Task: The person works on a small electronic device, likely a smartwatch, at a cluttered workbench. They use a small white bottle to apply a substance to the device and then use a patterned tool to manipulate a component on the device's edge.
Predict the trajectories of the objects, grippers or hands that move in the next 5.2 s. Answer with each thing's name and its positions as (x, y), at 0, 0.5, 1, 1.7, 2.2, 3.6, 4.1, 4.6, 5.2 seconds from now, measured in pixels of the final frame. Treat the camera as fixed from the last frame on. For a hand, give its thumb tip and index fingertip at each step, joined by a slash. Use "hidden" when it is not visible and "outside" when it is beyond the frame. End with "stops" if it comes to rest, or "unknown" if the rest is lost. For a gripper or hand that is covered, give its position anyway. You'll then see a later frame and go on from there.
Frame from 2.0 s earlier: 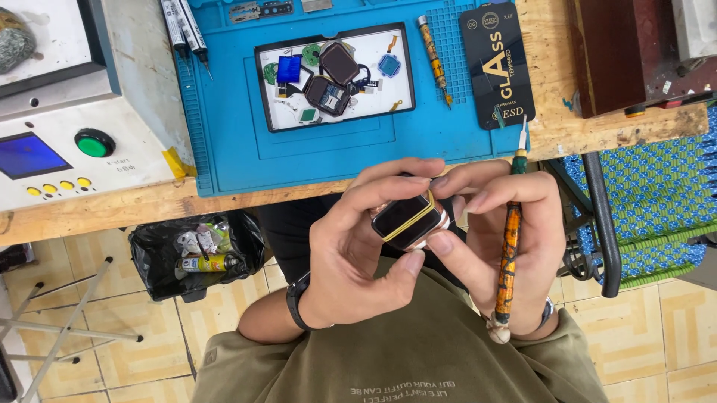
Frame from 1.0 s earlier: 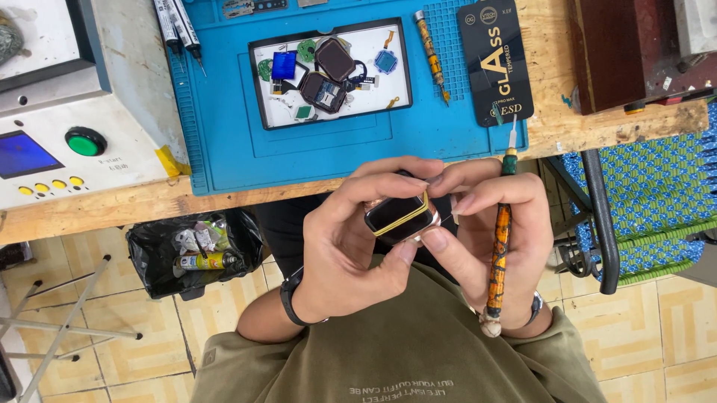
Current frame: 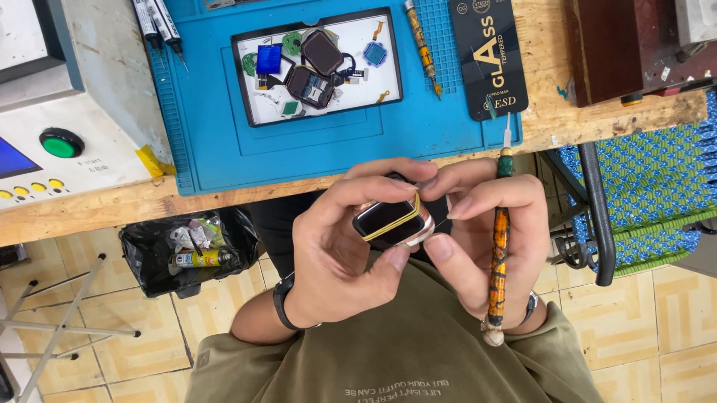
smartwatch wrapped with yellow rubber band: (392, 221) (397, 216) (398, 214) (358, 179) (363, 181) (352, 219) (352, 219) stops
orange patterned craft knife with green collar: (500, 237) (499, 230) (501, 228) (573, 122) (560, 119) (471, 314) (475, 313) (476, 312) (539, 290)
left hand: (409, 242)/(407, 193) (418, 238)/(412, 191) (417, 235)/(413, 189) (375, 203)/(359, 155) (382, 203)/(366, 158) (377, 237)/(358, 189) (377, 233)/(358, 187) (379, 234)/(361, 183) (383, 237)/(365, 182)
right hand: (438, 242)/(467, 210) (434, 230)/(467, 202) (434, 228)/(470, 202) (535, 79)/(531, 90) (524, 78)/(521, 90) (432, 306)/(446, 274) (436, 301)/(443, 272) (436, 296)/(442, 269) (569, 355)/(588, 254)

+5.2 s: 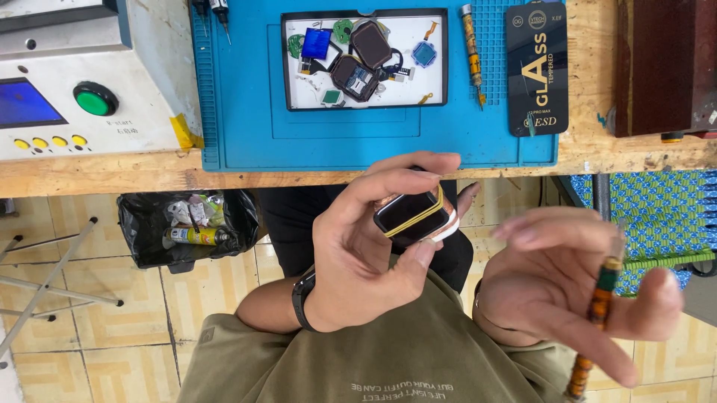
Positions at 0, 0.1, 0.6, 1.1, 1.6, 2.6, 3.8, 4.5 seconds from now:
orange patterned craft knife with green collar: (597, 313) (618, 305) (539, 264) (528, 259) (522, 257) stops
left hand: (434, 240)/(431, 182) (434, 240)/(429, 186) (440, 242)/(439, 192) (443, 238)/(442, 193) (442, 237)/(440, 191) (447, 236)/(440, 193) (446, 234)/(436, 196) (435, 238)/(439, 191)
right hand: (616, 382)/(669, 285) (648, 326)/(635, 253) (476, 243)/(526, 240) (462, 233)/(513, 231) (457, 233)/(507, 231) (458, 234)/(498, 231) (460, 235)/(491, 229) (458, 229)/(496, 228)

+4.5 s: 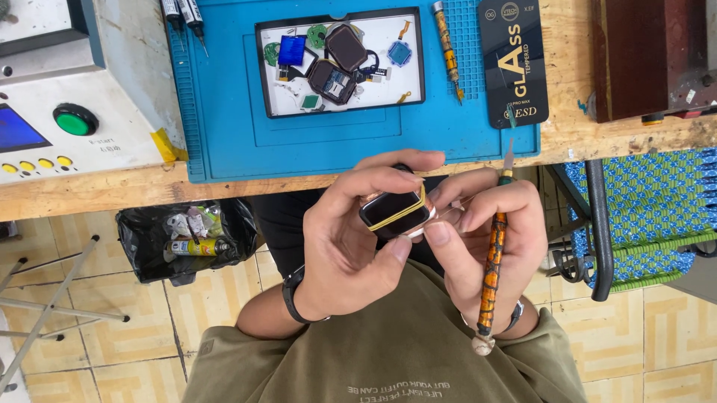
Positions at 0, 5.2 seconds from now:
smartwatch wrapped with yellow rubber band: (397, 212) outside
left hand: (410, 234)/(410, 187) outside

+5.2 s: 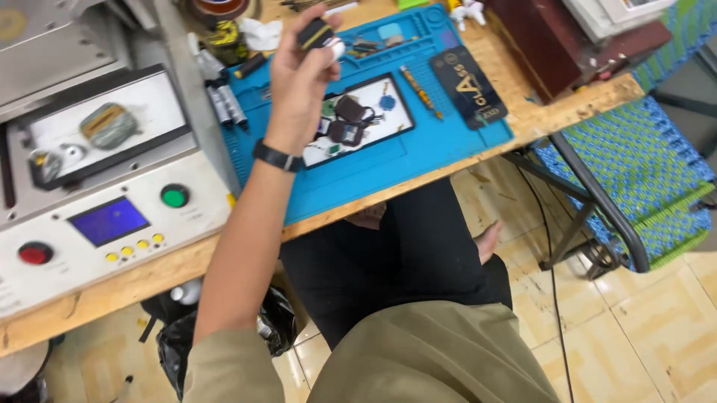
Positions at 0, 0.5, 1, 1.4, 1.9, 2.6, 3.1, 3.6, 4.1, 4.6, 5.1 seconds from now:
smartwatch wrapped with yellow rubber band: (318, 37) (317, 39) (320, 34) (308, 29) (326, 39) (338, 41) (309, 36) (302, 36) (310, 41) stops
orange patterned craft knife with green collar: hidden (636, 220) (586, 162) (559, 88) (530, 97) (549, 87) (457, 47) (411, 81) (414, 88) stops
left hand: (332, 50)/(322, 12) (328, 50)/(313, 13) (333, 48)/(317, 8) (323, 47)/(305, 2) (338, 52)/(323, 22) (352, 55)/(342, 10) (332, 41)/outside (321, 41)/(306, 13) (329, 45)/(316, 16) stops

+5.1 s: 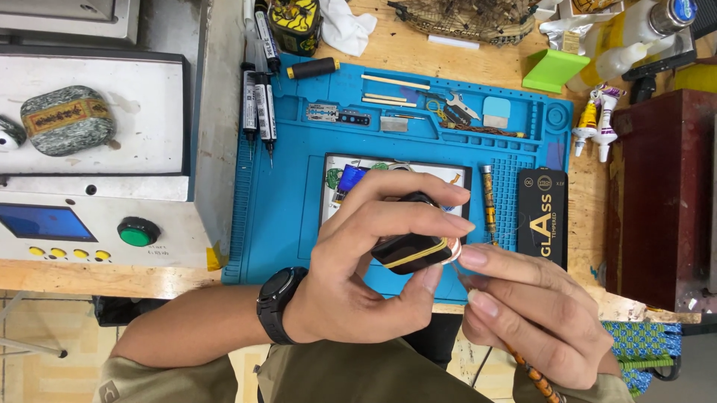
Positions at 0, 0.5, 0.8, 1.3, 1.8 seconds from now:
smartwatch wrapped with yellow rubber band: (414, 245) (415, 244) (413, 242) (423, 234) (435, 240)
orange patterned craft knife with green collar: (513, 351) (510, 348) (508, 347) (602, 289) (569, 267)
left hand: (437, 258)/(454, 228) (439, 255)/(455, 224) (438, 254)/(454, 219) (447, 252)/(461, 207) (455, 258)/(474, 222)
right hand: (465, 316)/(481, 299) (463, 313)/(481, 301) (462, 311)/(478, 296) (561, 289)/(574, 253) (492, 265)/(545, 255)

